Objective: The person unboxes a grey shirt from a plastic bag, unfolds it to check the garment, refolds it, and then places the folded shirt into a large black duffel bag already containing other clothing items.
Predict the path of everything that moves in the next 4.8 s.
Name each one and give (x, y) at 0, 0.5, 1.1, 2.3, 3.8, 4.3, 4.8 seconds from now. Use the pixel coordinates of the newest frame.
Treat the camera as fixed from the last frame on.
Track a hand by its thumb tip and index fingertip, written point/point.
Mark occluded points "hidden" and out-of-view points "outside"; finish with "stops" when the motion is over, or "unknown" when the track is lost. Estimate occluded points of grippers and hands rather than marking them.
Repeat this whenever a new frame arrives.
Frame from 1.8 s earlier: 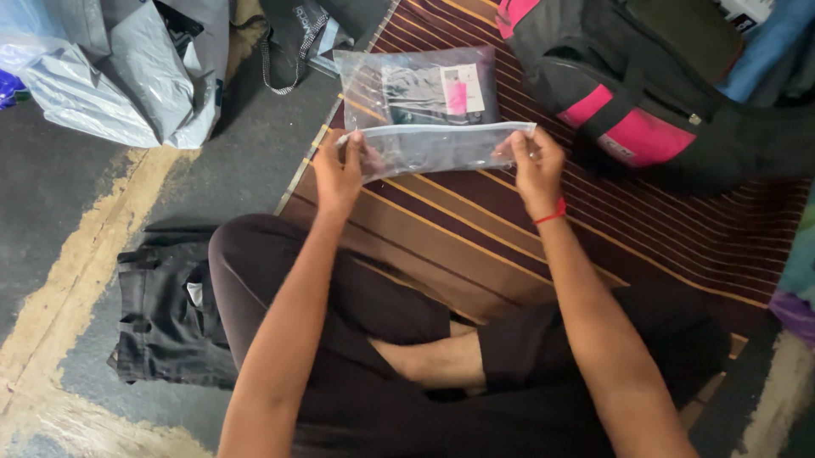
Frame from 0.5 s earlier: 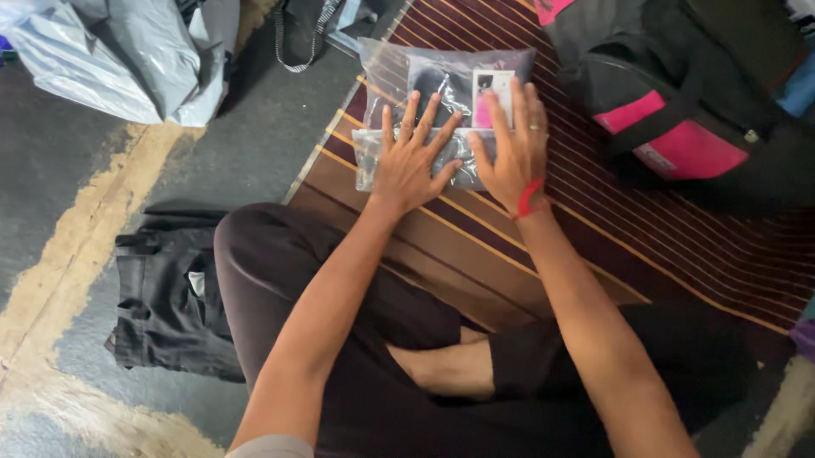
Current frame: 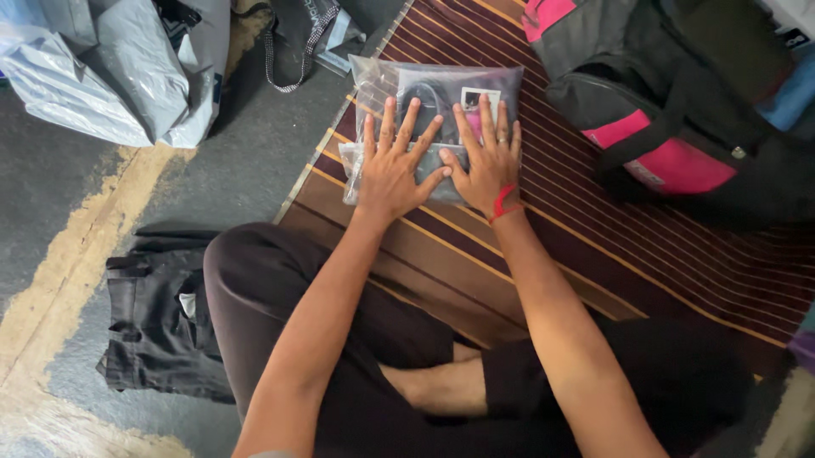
grey shirt in clear plastic bag: (433, 130) (435, 132) (434, 133) (446, 146) stops
right hand: (443, 153)/(457, 106) (442, 153)/(455, 108) (441, 154)/(453, 109) (453, 168)/(466, 123) (451, 170)/(462, 125) (450, 168)/(462, 126) (480, 150)/(518, 122)

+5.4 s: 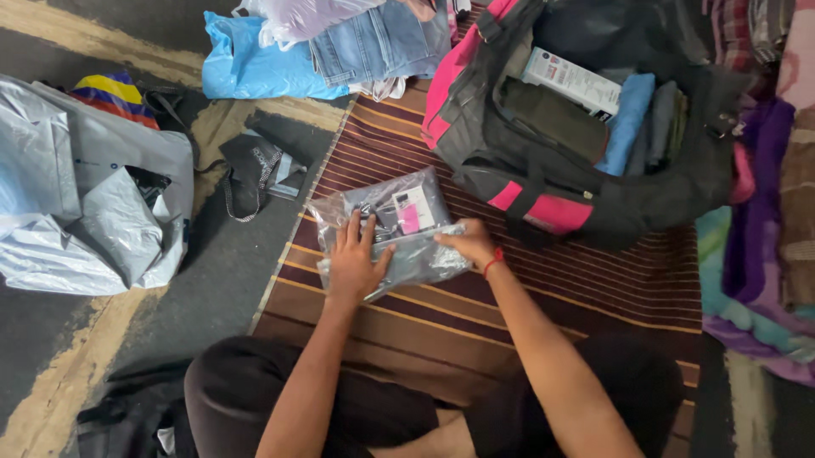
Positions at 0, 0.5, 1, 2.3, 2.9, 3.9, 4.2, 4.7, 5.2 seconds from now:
grey shirt in clear plastic bag: (388, 234) (404, 244) (406, 240) (402, 241) (405, 248) (392, 234) stops
left hand: (393, 247)/(371, 215) (410, 274)/(385, 259) (359, 285)/(370, 267) (331, 298)/(334, 297) (416, 311)/(429, 293) (410, 255)/(398, 257) (372, 271)/(361, 253) (349, 245)/(337, 244) (398, 293)/(415, 249)
right hand: (437, 238)/(445, 237) (440, 263)/(442, 253) (424, 340)/(416, 293) (444, 307)/(436, 303) (445, 305)/(440, 298) (410, 261)/(414, 233) (410, 257)/(419, 224) (409, 253)/(415, 226) (419, 247)/(414, 227)

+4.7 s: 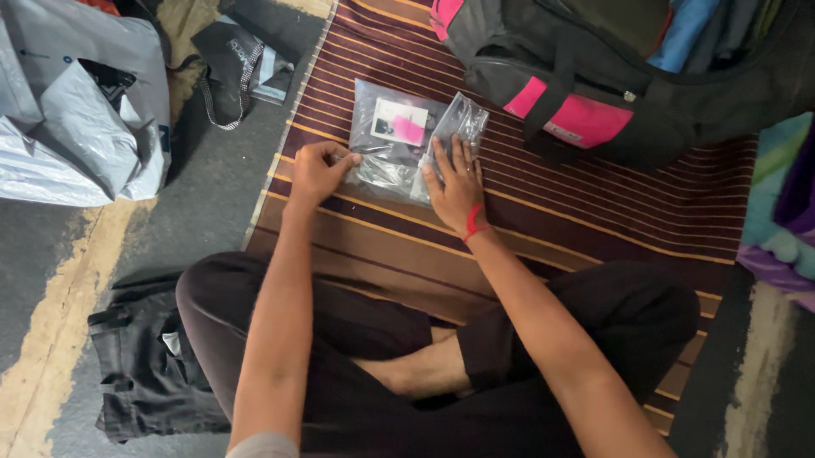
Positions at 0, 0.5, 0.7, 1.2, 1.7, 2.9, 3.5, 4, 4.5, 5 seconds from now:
grey shirt in clear plastic bag: (410, 144) (406, 144) (406, 146) (406, 146) (411, 153) (585, 261) (577, 243) (566, 235) (507, 187) (563, 197)
left hand: (359, 158)/(346, 157) (412, 212)/(432, 163) (419, 207)/(431, 162) (426, 198)/(436, 161) (420, 195)/(436, 157) (550, 251)/(536, 212) (588, 216)/(572, 191) (564, 176)/(546, 157) (484, 194)/(471, 140) (534, 173)/(524, 142)
right hand: (426, 169)/(434, 138) (437, 163)/(433, 141) (449, 154)/(433, 143) (438, 179)/(437, 153) (447, 197)/(435, 172) (716, 257)/outside (658, 243)/(649, 204) (613, 241)/(623, 224) (551, 183)/(551, 169) (617, 193)/(603, 182)

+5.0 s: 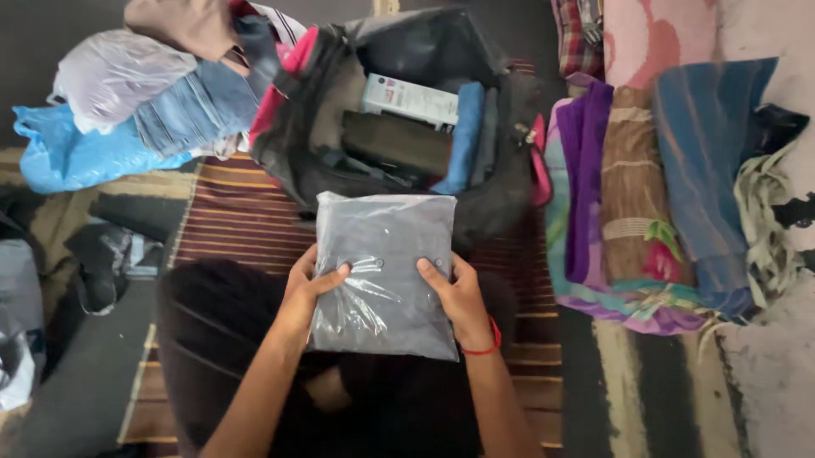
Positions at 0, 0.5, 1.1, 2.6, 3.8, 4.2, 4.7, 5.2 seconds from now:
grey shirt in clear plastic bag: (385, 275) (413, 247) (385, 169) (357, 155) (354, 147) (355, 148) (359, 143) (357, 139)
left hand: (348, 268)/(347, 240) (375, 233)/(379, 219) (356, 148)/(360, 151) (329, 140)/(321, 140) (344, 134)/(330, 107) (347, 136)/(329, 105) (351, 134)/(333, 100) (348, 131)/(331, 96)
right hand: (421, 261)/(417, 252) (444, 241)/(444, 231) (418, 155)/(420, 161) (360, 192)/(364, 167) (348, 148)/(366, 119) stops

